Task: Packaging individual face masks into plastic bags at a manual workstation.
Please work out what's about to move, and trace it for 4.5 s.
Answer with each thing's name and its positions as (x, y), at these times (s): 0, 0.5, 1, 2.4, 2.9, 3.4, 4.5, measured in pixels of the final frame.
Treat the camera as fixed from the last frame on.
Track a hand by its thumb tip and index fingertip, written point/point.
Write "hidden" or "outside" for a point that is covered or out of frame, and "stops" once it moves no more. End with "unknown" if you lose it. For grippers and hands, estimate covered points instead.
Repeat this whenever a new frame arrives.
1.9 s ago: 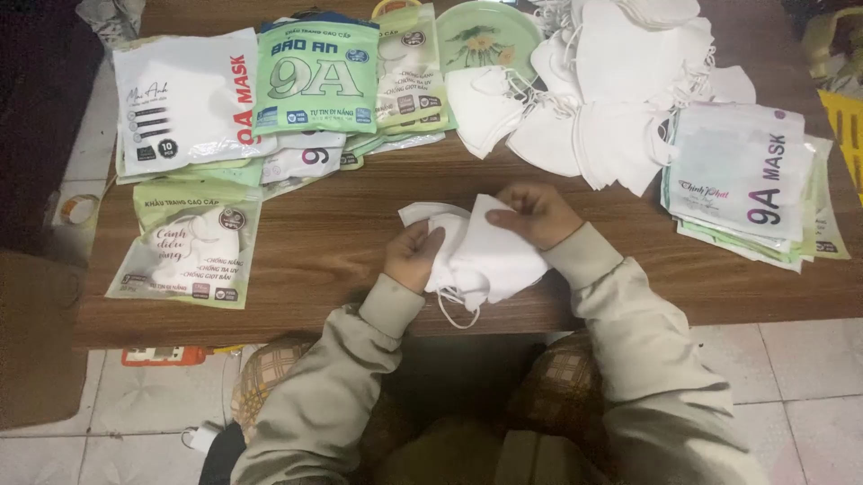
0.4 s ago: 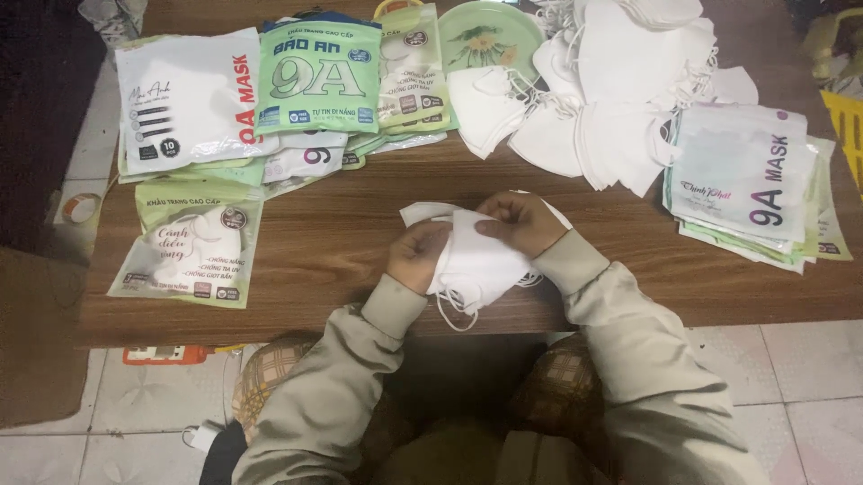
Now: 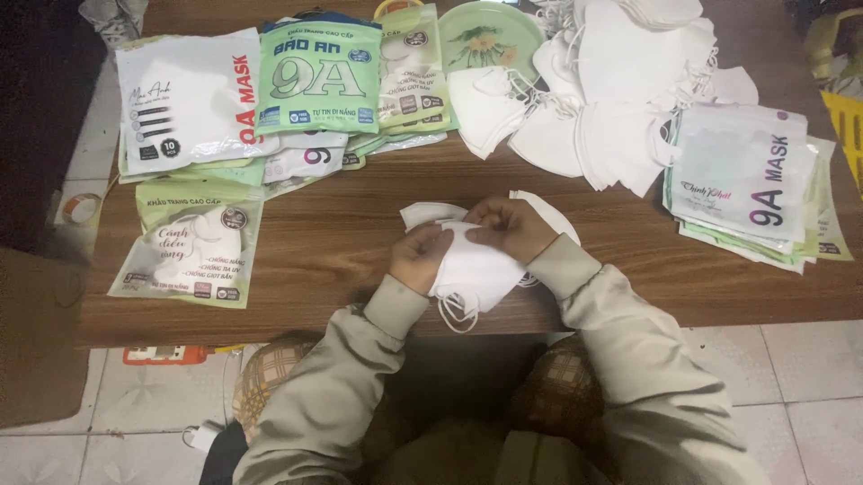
stack of white face masks: (472, 267) (464, 251) (455, 245) (452, 242) (452, 242) (452, 242) (469, 254)
white folded face mask: hidden (524, 230) (524, 230) (524, 234) (524, 235) (521, 227) (475, 251)
left hand: (450, 236)/(445, 233) (438, 226)/(436, 227) (417, 218)/(418, 218) (403, 213)/(409, 213) (404, 211)/(410, 215) (406, 211)/(412, 214) (440, 224)/(447, 217)
right hand: (471, 238)/(471, 225) (512, 225)/(527, 194) (516, 229)/(532, 193) (515, 228)/(527, 205) (520, 224)/(530, 200) (525, 214)/(531, 192) (472, 225)/(472, 211)

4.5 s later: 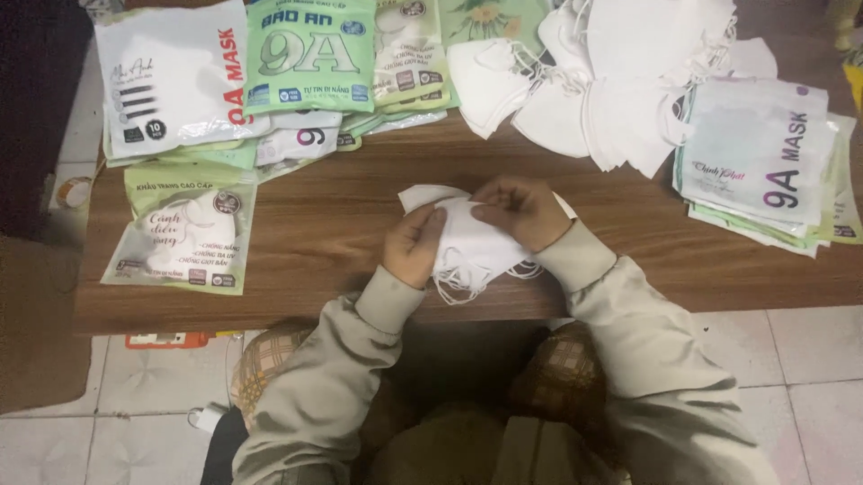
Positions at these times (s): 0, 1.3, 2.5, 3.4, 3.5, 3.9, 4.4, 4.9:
stack of white face masks: (472, 245) (448, 234) (483, 245) (482, 235) (477, 241) (423, 275) (419, 301) (425, 247)
white folded face mask: hidden hidden hidden (550, 200) (562, 185) (504, 267) (425, 300) hidden
left hand: (441, 214)/(449, 206) (404, 199)/(408, 193) (444, 237)/(452, 246) (433, 228)/(435, 226) (419, 240)/(420, 236) (378, 262)/(382, 261) (377, 272)/(379, 264) (376, 232)/(374, 223)
right hand: (475, 216)/(475, 200) (514, 214)/(526, 176) (539, 217)/(538, 180) (572, 195)/(569, 171) (583, 179)/(581, 160) (495, 253)/(494, 229) (401, 280)/(397, 267) (472, 207)/(472, 196)

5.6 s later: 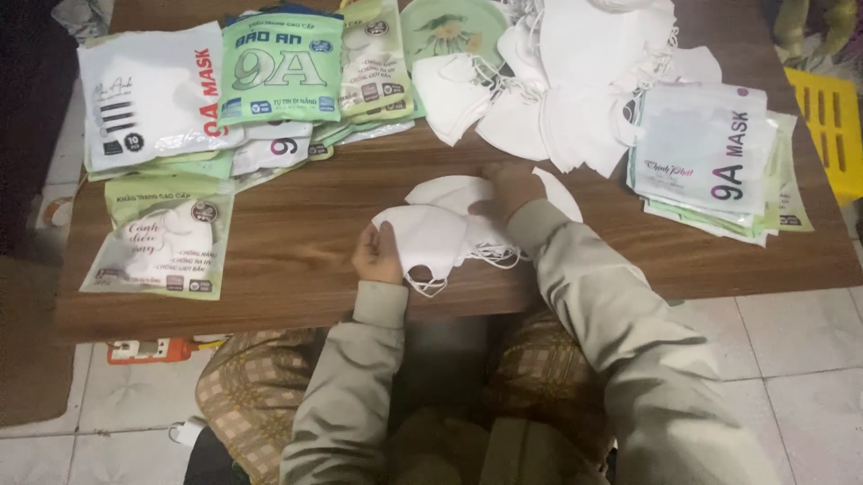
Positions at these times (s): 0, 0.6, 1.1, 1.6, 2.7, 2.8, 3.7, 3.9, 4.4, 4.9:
white folded face mask: hidden hidden hidden hidden hidden hidden (478, 202) (486, 200) (439, 239) hidden
left hand: (385, 224)/(380, 220) (388, 224)/(387, 219) (392, 227)/(394, 223) (390, 227)/(392, 221) (384, 224)/(378, 217) (382, 227)/(365, 211) (402, 236)/(399, 225) (402, 235)/(398, 223) (390, 228)/(401, 230) (393, 228)/(399, 224)
right hand: (470, 210)/(482, 174) (504, 181)/(504, 165) (481, 211)/(487, 180) (489, 161)/(494, 153) (476, 208)/(480, 175) (478, 216)/(485, 172) (480, 217)/(494, 165) (497, 188)/(496, 168) (439, 226)/(438, 214) (474, 208)/(483, 175)

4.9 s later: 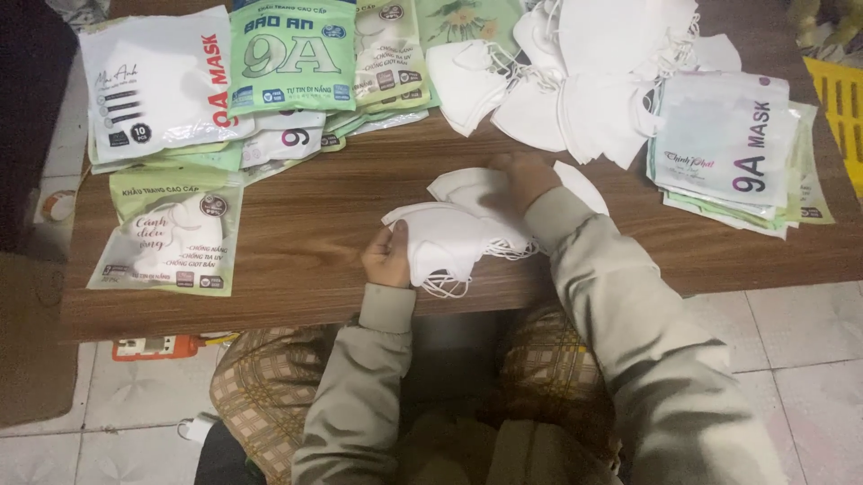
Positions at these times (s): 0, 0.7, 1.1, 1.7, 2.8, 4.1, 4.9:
stack of white face masks: (440, 238) (442, 241) (443, 241) (446, 245) (443, 237) (443, 231) (445, 206)
white folded face mask: hidden (470, 190) (470, 190) (470, 190) (470, 190) (489, 178) (449, 206)
left hand: (399, 224)/(405, 220) (400, 222)/(404, 217) (404, 220)/(405, 218) (407, 219)/(408, 219) (404, 223)/(407, 222) (417, 193)/(412, 200) (422, 180)/(427, 182)
right hand: (482, 203)/(491, 169) (493, 212)/(506, 169) (498, 216)/(506, 176) (500, 219)/(509, 181) (488, 215)/(498, 188) (515, 160)/(521, 154) (457, 180)/(457, 174)

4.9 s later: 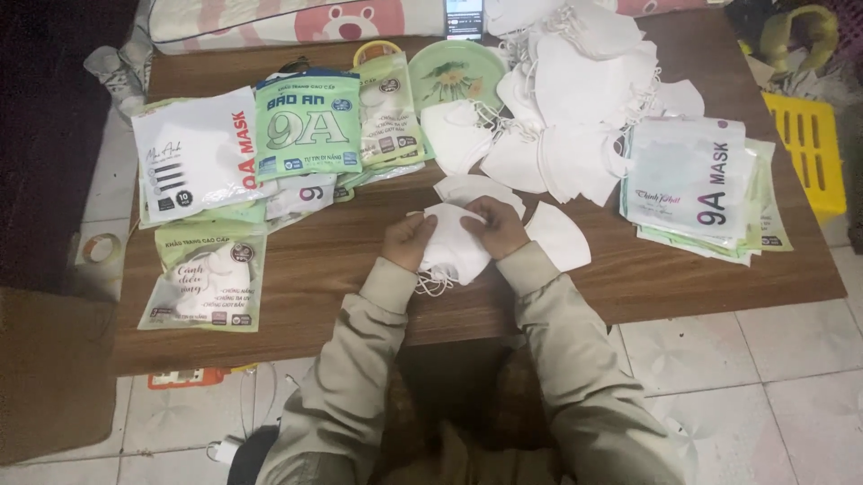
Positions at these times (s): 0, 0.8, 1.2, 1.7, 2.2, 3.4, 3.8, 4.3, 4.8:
left hand: (431, 220)/(436, 220) (421, 221)/(429, 223) (419, 221)/(426, 223) (417, 223)/(424, 224) (419, 224)/(425, 225) (417, 225)/(424, 227) (417, 225)/(423, 227) (417, 225)/(426, 229) (409, 222)/(413, 222)
right hand: (463, 219)/(463, 213) (489, 226)/(510, 191) (485, 228)/(507, 189) (487, 230)/(509, 196) (489, 229)/(510, 201) (503, 209)/(505, 207) (491, 227)/(504, 204) (496, 221)/(501, 202) (516, 188)/(524, 185)

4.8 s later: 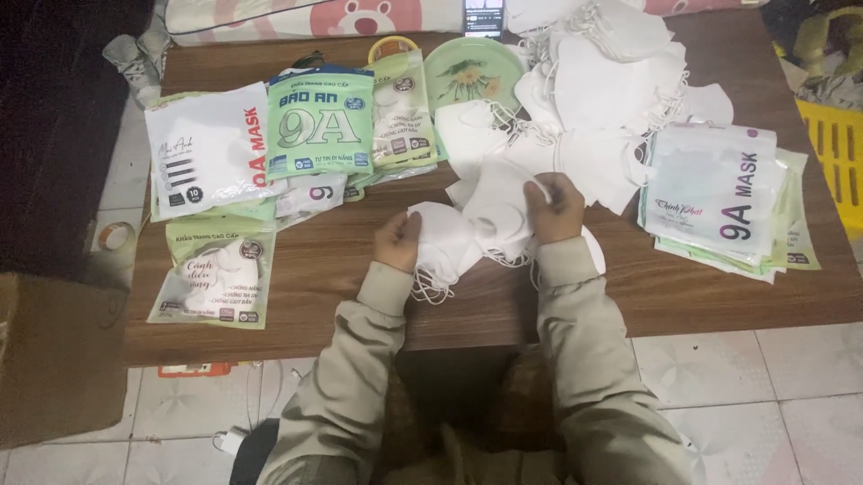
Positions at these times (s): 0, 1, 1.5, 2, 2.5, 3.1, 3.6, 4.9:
white folded face mask: hidden hidden (487, 214) (487, 220) (488, 220) (504, 205) (463, 238) hidden
right hand: (525, 182)/(534, 180) (487, 213)/(495, 204) (495, 226)/(515, 191) (506, 208)/(506, 202) (501, 216)/(504, 202) (521, 186)/(526, 179) (474, 215)/(476, 202) (482, 230)/(488, 199)

